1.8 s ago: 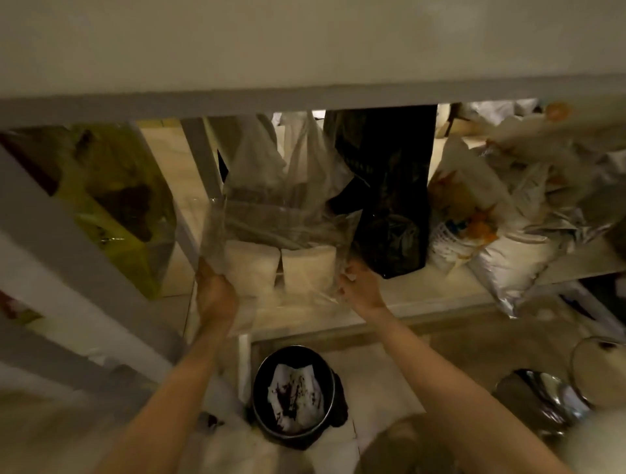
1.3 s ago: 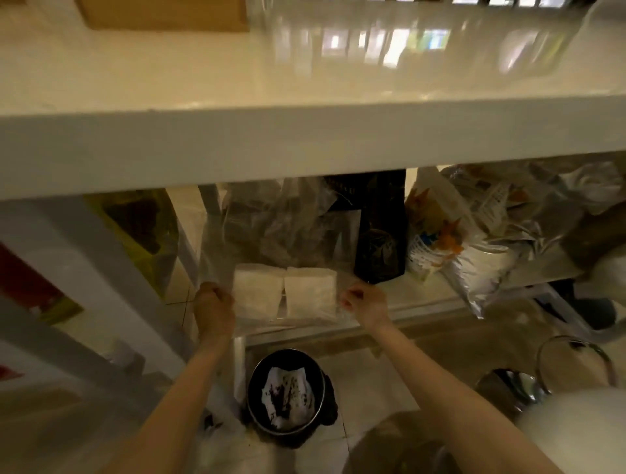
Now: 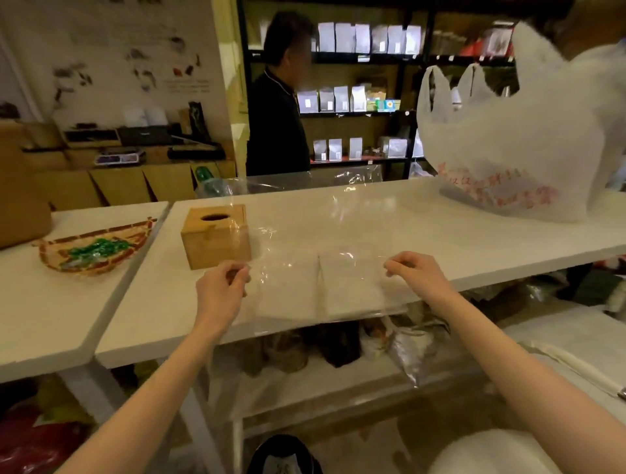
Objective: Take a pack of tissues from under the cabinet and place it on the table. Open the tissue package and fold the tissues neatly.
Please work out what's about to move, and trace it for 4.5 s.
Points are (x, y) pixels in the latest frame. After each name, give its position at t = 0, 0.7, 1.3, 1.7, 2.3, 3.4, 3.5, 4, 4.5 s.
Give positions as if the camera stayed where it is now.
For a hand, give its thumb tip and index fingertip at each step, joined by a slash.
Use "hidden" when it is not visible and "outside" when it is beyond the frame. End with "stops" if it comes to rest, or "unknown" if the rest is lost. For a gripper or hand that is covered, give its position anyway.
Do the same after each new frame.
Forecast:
clear plastic wrapper: (308, 249) (313, 229) (313, 227) (308, 231) (304, 226) (315, 233) (316, 239) (308, 237) (308, 237)
stack of white tissues: (288, 287) (298, 244) (298, 242) (296, 245) (295, 231) (297, 248) stops
stack of white tissues: (352, 283) (342, 232) (339, 226) (332, 235) (332, 235) (336, 232) (337, 236) (330, 224) (330, 224)
left hand: (246, 265)/(249, 265) (264, 239)/(268, 240) (265, 230)/(271, 224) (281, 214)/(298, 225) (309, 192)/(323, 220) (322, 234)/(316, 221) (317, 235)/(310, 223) (306, 234)/(303, 221) (260, 193)/(255, 173)
right hand: (387, 261)/(384, 269) (364, 233)/(369, 236) (336, 215)/(334, 212) (291, 239)/(292, 232) (307, 224)/(307, 226) (336, 243)/(337, 227) (338, 249)/(337, 230) (328, 241)/(329, 226) (262, 208)/(260, 188)

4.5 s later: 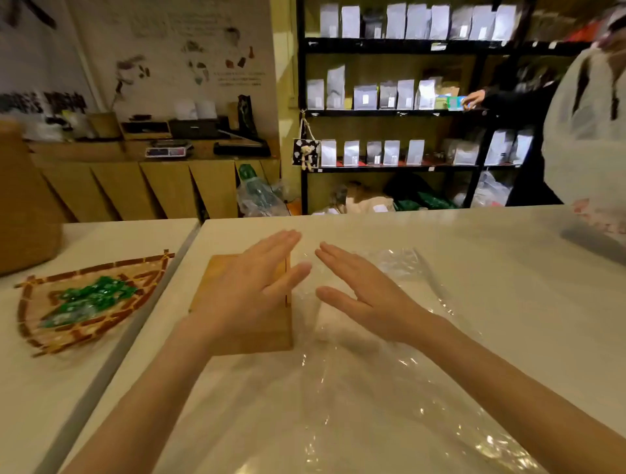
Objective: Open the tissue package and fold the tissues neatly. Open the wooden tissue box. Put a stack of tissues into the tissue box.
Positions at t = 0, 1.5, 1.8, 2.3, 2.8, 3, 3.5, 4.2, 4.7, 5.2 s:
clear plastic wrapper: (396, 357) (396, 357) (396, 357) (396, 357) (398, 327) (407, 327) (417, 328) (411, 327) (405, 334) (405, 331)
stack of white tissues: (344, 318) (344, 318) (344, 318) (344, 318) (344, 318) (344, 318) (344, 318) (356, 315) (359, 317) (401, 375)
wooden tissue box lid: (240, 279) (243, 235) stops
left hand: (314, 268)/(306, 224) (215, 227)/(225, 239) (222, 235)/(216, 230) (375, 358)/(380, 351) (437, 403)/(447, 348) (434, 385)/(441, 358) (438, 381)/(446, 372) (362, 281)/(354, 263) (346, 292)/(341, 279) (344, 311)/(361, 294)
right hand: (315, 287)/(311, 246) (266, 213)/(270, 248) (263, 222)/(273, 250) (352, 297)/(396, 270) (373, 302)/(394, 269) (385, 295)/(400, 264) (463, 362)/(442, 358) (367, 332)/(364, 307) (360, 341)/(359, 303) (425, 451)/(406, 370)

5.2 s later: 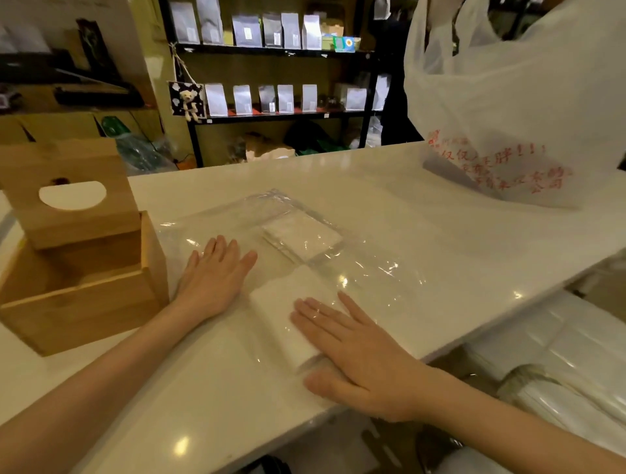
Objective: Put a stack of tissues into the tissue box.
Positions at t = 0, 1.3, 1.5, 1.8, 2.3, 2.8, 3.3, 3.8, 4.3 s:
clear plastic wrapper: (293, 274) (275, 263) stops
stack of white tissues: (301, 315) (251, 255) (179, 246) (118, 250) (115, 258) (124, 274) (125, 280) stops
left hand: (232, 267)/(250, 246) (191, 254)/(208, 248) (89, 239)/(116, 232) (30, 230)/(37, 228) (29, 229)/(23, 236) (53, 244)/(46, 242) (69, 259)/(61, 271) (61, 263)/(51, 263) (48, 281)/(63, 259)
right hand: (302, 377)/(288, 309) (264, 233)/(242, 238) (180, 217)/(163, 225) (117, 214)/(115, 224) (109, 209)/(121, 217) (123, 234)/(132, 231) (125, 239)/(140, 241) (141, 237)/(143, 234) (156, 267)/(158, 255)

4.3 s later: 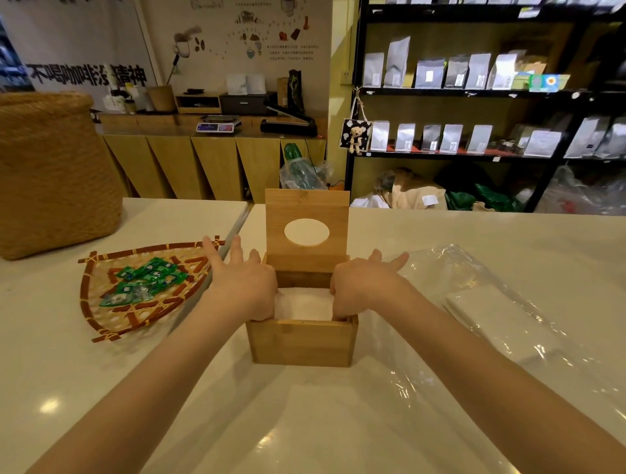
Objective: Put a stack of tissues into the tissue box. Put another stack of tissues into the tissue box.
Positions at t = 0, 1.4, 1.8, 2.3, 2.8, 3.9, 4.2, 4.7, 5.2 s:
clear plastic wrapper: (469, 347) (460, 376) (483, 378) (459, 364) (453, 366) (472, 381) (467, 349) stops
stack of white tissues: (501, 324) (501, 324) (501, 324) (501, 324) (511, 333) outside outside (445, 345) (311, 284)
left hand: (265, 296)/(274, 277) outside/(599, 403) (604, 431)/(622, 406) (460, 295)/(459, 269) (456, 304)/(461, 280) (489, 319)/(478, 284) (559, 290)/(612, 363) (434, 334)/(435, 321) (291, 245)/(292, 257)
right hand: (345, 311)/(344, 296) outside/(621, 453) outside/(559, 444) (510, 346)/(498, 317) (530, 360)/(503, 348) outside outside (507, 333)/(455, 320) (347, 273)/(339, 275)

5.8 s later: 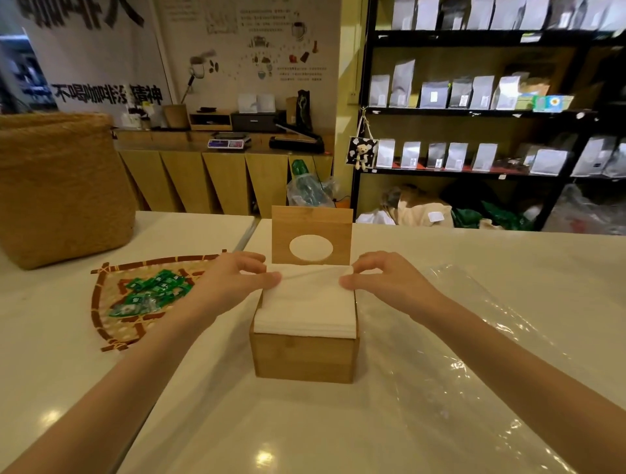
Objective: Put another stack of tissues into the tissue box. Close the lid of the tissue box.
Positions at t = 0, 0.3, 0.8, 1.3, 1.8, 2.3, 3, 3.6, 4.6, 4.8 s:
clear plastic wrapper: (465, 366) (465, 366) (465, 366) (465, 366) (465, 366) (465, 366) (465, 366) (465, 366) (474, 398) (478, 378)
stack of white tissues: (307, 301) (307, 300) (305, 308) (308, 312) (307, 313) (307, 315) (308, 304) stops
wooden tissue box lid: (311, 244) (311, 244) (311, 244) (311, 244) (311, 244) (311, 244) (310, 249) (306, 298) (317, 308) (317, 308)
left hand: (284, 271)/(281, 277) (283, 273)/(277, 275) (287, 289)/(278, 292) (288, 292)/(276, 288) (285, 328)/(288, 296) (271, 320)/(284, 298) (280, 257)/(289, 203) (281, 360)/(279, 305) (443, 390)/(420, 340) (435, 366)/(420, 325)
right hand: (338, 278)/(342, 275) (334, 276)/(339, 275) (331, 288)/(337, 293) (336, 285)/(344, 291) (335, 331)/(334, 300) (335, 332)/(343, 317) (335, 254)/(323, 206) (327, 362)/(322, 308) (532, 343)/(557, 357) (529, 345)/(554, 343)

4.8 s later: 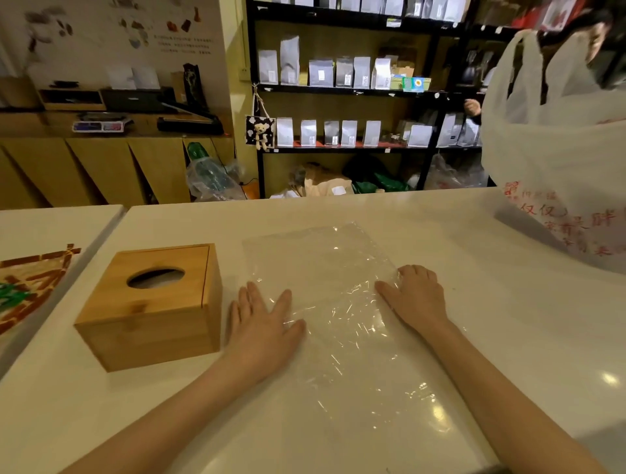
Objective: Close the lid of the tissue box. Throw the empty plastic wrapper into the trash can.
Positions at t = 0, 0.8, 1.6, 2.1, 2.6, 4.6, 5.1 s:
clear plastic wrapper: (337, 318) (360, 327) (364, 273) (380, 197) (377, 269) outside outside
left hand: (301, 316)/(290, 283) (283, 285)/(292, 277) (293, 207)/(295, 200) (187, 91)/(293, 139) (329, 231)/(336, 218) outside outside
right hand: (380, 282)/(399, 277) (416, 262)/(419, 248) (454, 230)/(453, 225) (458, 183)/(448, 177) (424, 229)/(414, 229) unknown

